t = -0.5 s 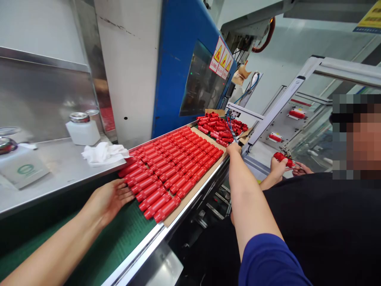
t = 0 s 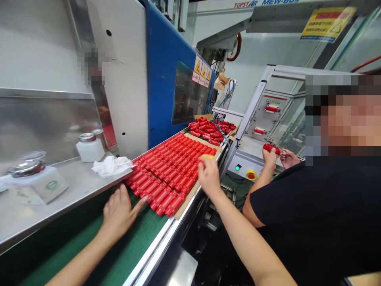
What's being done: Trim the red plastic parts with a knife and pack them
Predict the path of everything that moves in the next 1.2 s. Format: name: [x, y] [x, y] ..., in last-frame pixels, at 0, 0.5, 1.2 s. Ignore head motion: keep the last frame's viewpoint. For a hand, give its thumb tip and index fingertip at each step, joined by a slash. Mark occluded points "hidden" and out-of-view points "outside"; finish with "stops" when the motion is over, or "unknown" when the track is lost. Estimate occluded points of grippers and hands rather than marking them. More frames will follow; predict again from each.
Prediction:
cardboard sheet with rows of red plastic parts: [170, 168] [164, 166] [161, 164]
left hand: [144, 195]/[124, 183] [147, 197]/[138, 172] [151, 195]/[144, 178]
right hand: [197, 163]/[198, 158] [148, 223]/[145, 196] [155, 208]/[151, 195]

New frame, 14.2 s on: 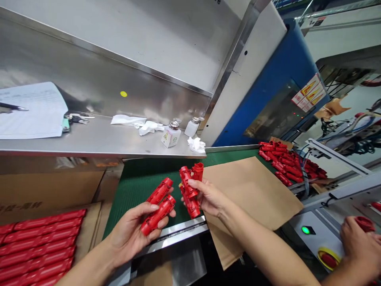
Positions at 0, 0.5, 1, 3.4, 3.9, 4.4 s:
cardboard sheet with rows of red plastic parts: [39, 250] [39, 250] [39, 250] outside outside outside
pair of red plastic parts: [158, 207] [116, 231] [18, 266] outside stops
bunch of red plastic parts: [191, 189] [151, 215] [73, 239] outside stops
left hand: [162, 205]/[169, 201] [120, 229]/[135, 219] [30, 263]/[50, 253] unknown
right hand: [188, 180]/[185, 182] [140, 205]/[139, 208] [35, 235]/[62, 229] [89, 235]/[102, 230] [97, 237]/[106, 234] [115, 214]/[123, 211]

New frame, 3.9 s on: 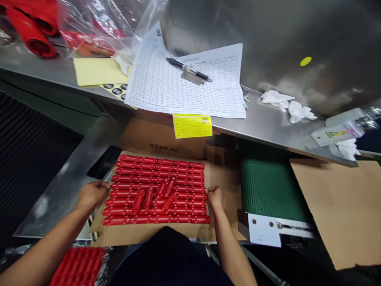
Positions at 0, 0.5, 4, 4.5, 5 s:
cardboard sheet with rows of red plastic parts: [158, 193] [168, 180] [168, 188] stops
small trimming knife: hidden hidden [115, 190] [107, 203] [152, 234]
left hand: [115, 182]/[111, 185] [129, 168]/[126, 167] unknown
right hand: [207, 186]/[210, 185] [214, 174]/[217, 174] unknown

